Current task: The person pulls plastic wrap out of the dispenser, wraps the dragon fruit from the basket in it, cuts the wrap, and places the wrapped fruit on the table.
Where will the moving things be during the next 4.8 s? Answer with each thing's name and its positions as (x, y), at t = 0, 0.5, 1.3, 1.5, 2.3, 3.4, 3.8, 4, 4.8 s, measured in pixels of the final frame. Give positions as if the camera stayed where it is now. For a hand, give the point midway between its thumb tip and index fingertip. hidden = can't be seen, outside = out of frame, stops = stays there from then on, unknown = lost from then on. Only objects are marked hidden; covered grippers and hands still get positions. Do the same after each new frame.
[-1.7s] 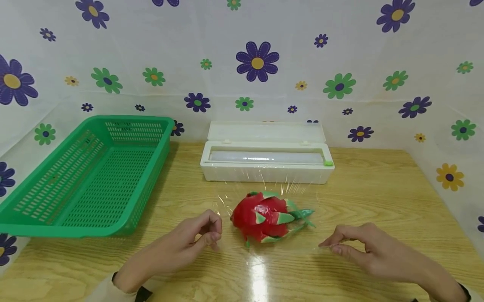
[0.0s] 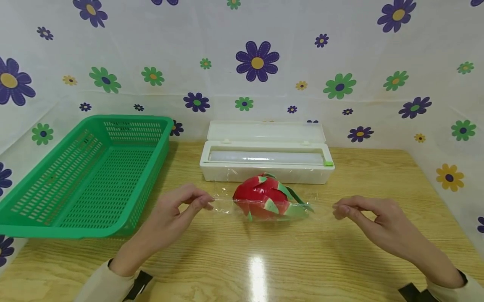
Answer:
clear plastic wrap sheet: (269, 205) (270, 200) (275, 197) (275, 196) (278, 198) (277, 195) (283, 195) (282, 193) (270, 196)
left hand: (205, 199) (207, 188) (226, 166) (229, 163) (237, 166) (238, 170) (265, 188) (260, 188) (251, 181)
right hand: (326, 206) (323, 195) (321, 195) (320, 197) (319, 203) (320, 195) (316, 184) (309, 177) (281, 173)

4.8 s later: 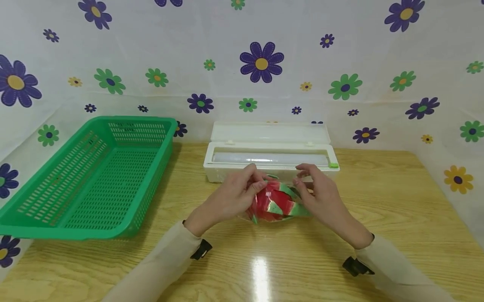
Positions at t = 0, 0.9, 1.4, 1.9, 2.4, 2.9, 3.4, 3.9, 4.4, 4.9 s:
left hand: (255, 183) (257, 176) (257, 177) (249, 173) (245, 186) (246, 182) (225, 185) (220, 202) (235, 191) (239, 188)
right hand: (286, 175) (276, 184) (270, 198) stops

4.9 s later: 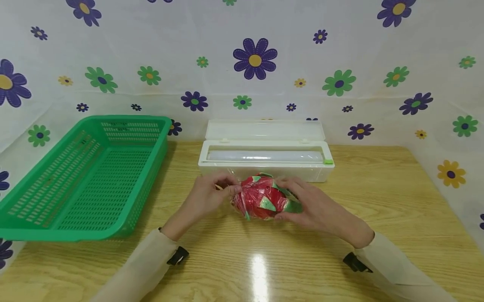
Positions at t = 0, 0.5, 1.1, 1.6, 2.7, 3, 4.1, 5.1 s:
clear plastic wrap sheet: (263, 196) (265, 195) (268, 194) (268, 196) (278, 198) stops
small green cutter slider: (328, 162) (328, 162) (328, 162) (328, 162) (328, 162) (328, 162) (328, 162) (313, 162)
left hand: (235, 187) (238, 185) (238, 183) (240, 183) (296, 164) (306, 163) (314, 162) (301, 163)
right hand: (266, 198) (267, 192) (273, 178) (279, 178) (309, 162) stops

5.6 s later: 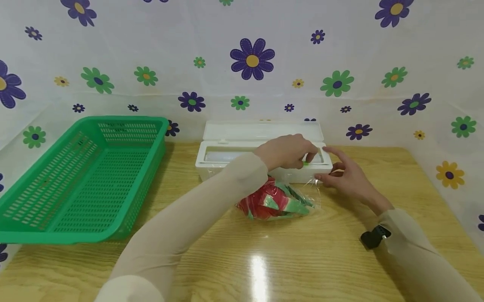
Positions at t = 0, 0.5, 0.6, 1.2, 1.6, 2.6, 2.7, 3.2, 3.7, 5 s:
small green cutter slider: (306, 164) (301, 163) (301, 163) (294, 164) (295, 164) (290, 164) (290, 165) (287, 165) (284, 165) (271, 164)
left hand: (293, 163) (289, 164) (288, 164) (282, 163) (283, 164) (281, 164) (280, 164) (277, 165) (274, 165) (263, 166)
right hand: (308, 161) (309, 161) (308, 161) (309, 163) (303, 163) (301, 170) stops

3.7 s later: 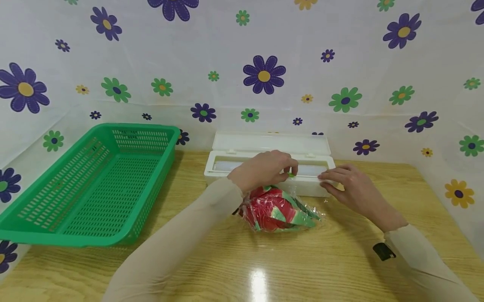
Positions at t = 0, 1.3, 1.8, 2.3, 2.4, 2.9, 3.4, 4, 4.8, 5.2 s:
small green cutter slider: (291, 175) (278, 174) (276, 173) (272, 173) (272, 173) (271, 173) (259, 173) (257, 172) stops
left hand: (282, 175) (271, 176) (269, 176) (264, 176) (263, 176) (262, 175) (253, 175) (251, 175) stops

